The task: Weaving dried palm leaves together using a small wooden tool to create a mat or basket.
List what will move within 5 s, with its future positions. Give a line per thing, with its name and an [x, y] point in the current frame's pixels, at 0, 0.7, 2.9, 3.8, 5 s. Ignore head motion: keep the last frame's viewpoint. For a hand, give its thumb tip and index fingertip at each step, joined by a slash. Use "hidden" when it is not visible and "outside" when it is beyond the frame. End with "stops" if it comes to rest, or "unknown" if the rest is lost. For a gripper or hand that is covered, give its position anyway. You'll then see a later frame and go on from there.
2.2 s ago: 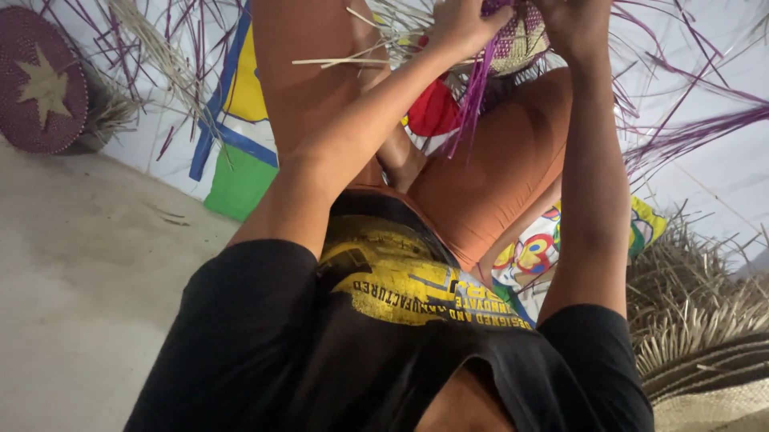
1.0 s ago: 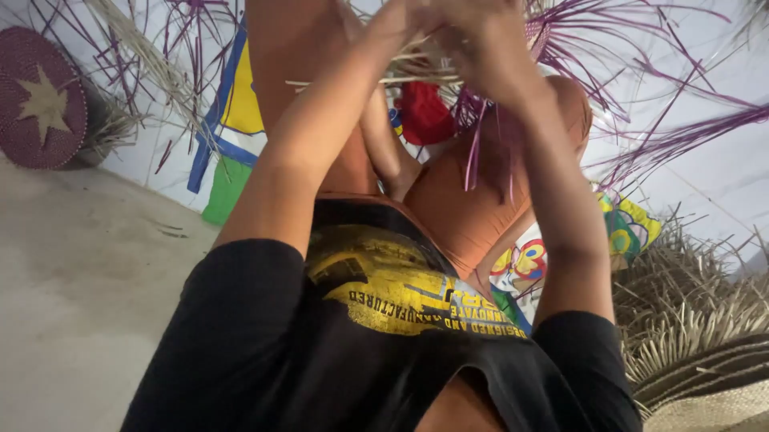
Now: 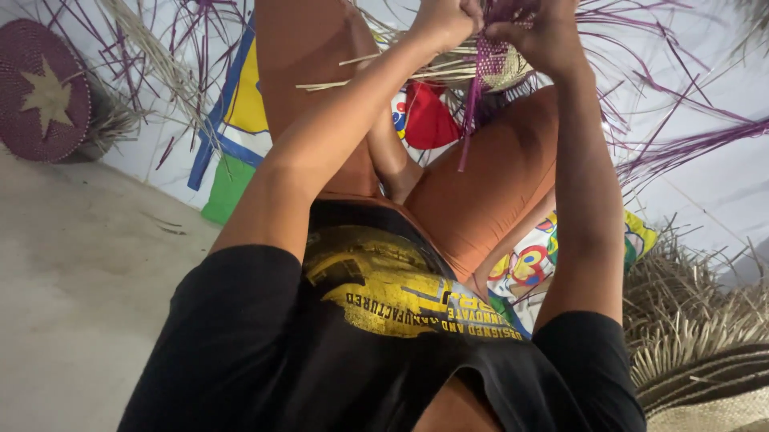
left hand: [474, 26]/[479, 26] [483, 23]/[478, 26] [500, 33]/[495, 27] stops
right hand: [489, 32]/[499, 11] [499, 21]/[500, 14] [512, 31]/[514, 22] [512, 24]/[523, 15] [524, 27]/[534, 14]

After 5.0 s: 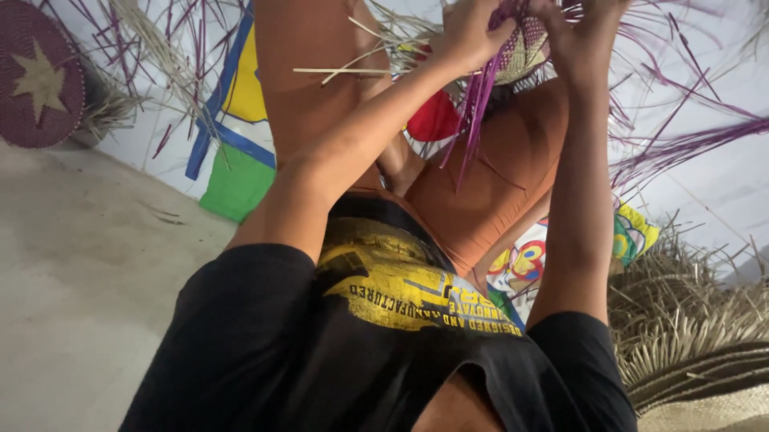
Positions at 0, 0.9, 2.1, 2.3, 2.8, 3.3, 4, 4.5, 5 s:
left hand: [510, 24]/[507, 13] [511, 28]/[506, 7] outside/[484, 1] [484, 10]/[485, 12] [492, 12]/[494, 16] [496, 13]/[491, 15] [500, 19]/[503, 17] stops
right hand: [535, 15]/[547, 2] [522, 19]/[517, 2] [535, 26]/[538, 2] [504, 42]/[509, 10] [501, 27]/[507, 15] [511, 9]/[517, 4] [511, 11]/outside [517, 11]/[527, 6] [525, 16]/[525, 10]

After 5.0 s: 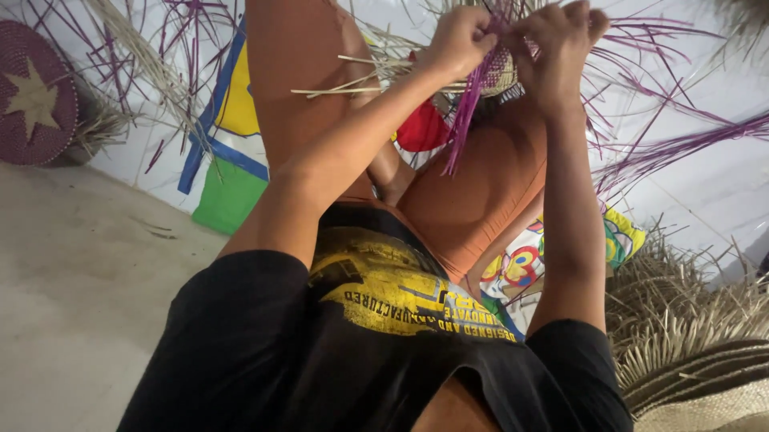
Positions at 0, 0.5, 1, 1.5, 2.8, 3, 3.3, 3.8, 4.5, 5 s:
unfinished purple and cream palm-leaf weaving: [499, 65] [494, 65] [492, 64] [495, 64] [494, 62] [502, 60] [513, 53] [509, 67] [507, 72] [515, 67]
left hand: [491, 40]/[489, 36] [493, 37]/[486, 34] [494, 39]/[488, 41] [499, 42]/[490, 38] [497, 33]/[486, 28] [504, 30]/[497, 26] [513, 26]/[501, 26] [484, 24]/[460, 103] [498, 44]/[478, 13] [505, 61]/[496, 62]
right hand: [508, 37]/[508, 32] [506, 43]/[503, 43] [498, 52]/[498, 51] [514, 29]/[508, 34] [502, 63]/[503, 58] [513, 57]/[518, 54] [469, 95]/[505, 95] [478, 102]/[486, 106] [473, 110]/[481, 102] [473, 119]/[485, 110]

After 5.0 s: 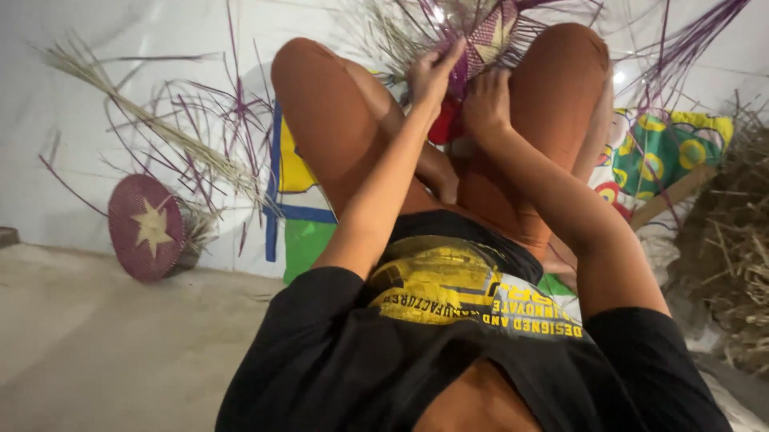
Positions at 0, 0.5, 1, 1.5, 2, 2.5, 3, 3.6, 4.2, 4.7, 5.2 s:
unfinished purple and cream palm-leaf weaving: [484, 40] [483, 38] [482, 36] [475, 48] [471, 53] [476, 38] [479, 42] [478, 49] [473, 49] [474, 40] [470, 55]
left hand: [461, 45]/[459, 47] [470, 49]/[461, 55] [461, 41]/[457, 65] [473, 53]/[471, 49] [469, 41]/[453, 51] [466, 37]/[464, 39] [467, 49]/[462, 51] [468, 50]/[462, 42] [471, 50]/[465, 43] [469, 42]/[460, 41] [461, 43]/[465, 44]
right hand: [474, 103]/[482, 89] [472, 72]/[476, 66] [472, 62]/[473, 64] [479, 38]/[472, 29] [468, 25]/[470, 18] [475, 60]/[476, 63] [494, 17]/[510, 1] [477, 46]/[467, 36] [479, 44]/[480, 37] [405, 110]/[394, 101] [466, 31]/[467, 24]

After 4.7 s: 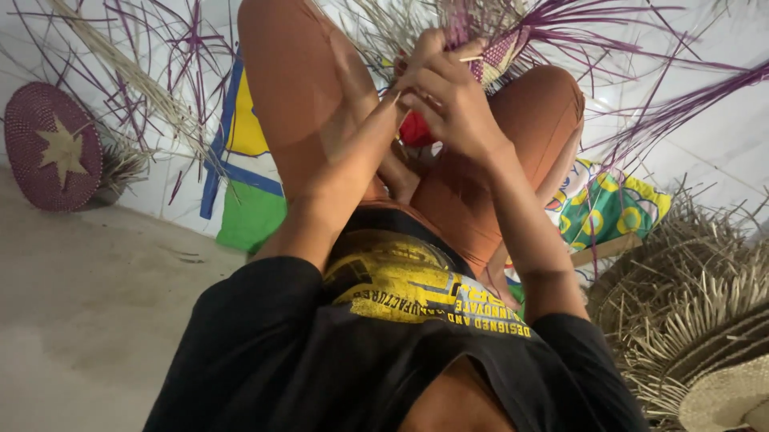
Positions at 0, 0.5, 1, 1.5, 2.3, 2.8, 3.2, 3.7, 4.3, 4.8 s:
unfinished purple and cream palm-leaf weaving: [490, 54] [477, 67] [483, 50] [485, 52] [482, 47] [477, 46] [478, 49] [471, 51] [460, 64] [459, 70]
left hand: [478, 53]/[468, 49] [472, 51]/[474, 54] [467, 50]/[471, 45] [474, 48]/[468, 56] [475, 43]/[446, 46] [466, 52]/[456, 42] [458, 58]/[443, 50] [445, 62]/[442, 60] [442, 53]/[437, 61] [445, 55]/[445, 59]
right hand: [410, 100]/[403, 87] [483, 42]/[487, 35] [482, 64]/[483, 68] [470, 76]/[467, 80] [475, 70]/[470, 70] [467, 66]/[463, 68] [476, 63]/[473, 68] [478, 63]/[477, 67] [460, 69]/[448, 48] [447, 66]/[442, 60]

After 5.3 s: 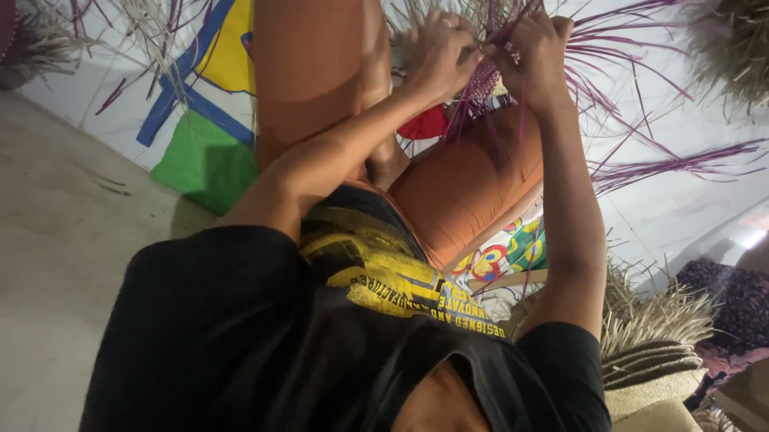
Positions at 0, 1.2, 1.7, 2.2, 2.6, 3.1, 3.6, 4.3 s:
unfinished purple and cream palm-leaf weaving: [487, 74] [492, 75] [493, 76] [491, 70] [491, 74] [500, 74] [507, 67] [512, 84]
left hand: [479, 55]/[475, 54] [485, 55]/[485, 62] [487, 54]/[488, 57] [492, 54]/[480, 57] [489, 58]/[477, 64] [490, 57]/[475, 63] [493, 58]/[482, 64] [493, 75]/[480, 79]
right hand: [485, 51]/[492, 47] [491, 51]/[495, 50] [502, 49]/[505, 55] [496, 67]/[503, 62] [503, 67]/[505, 62] [514, 42]/[511, 37] [497, 89]/[497, 83] [496, 109]/[491, 116]

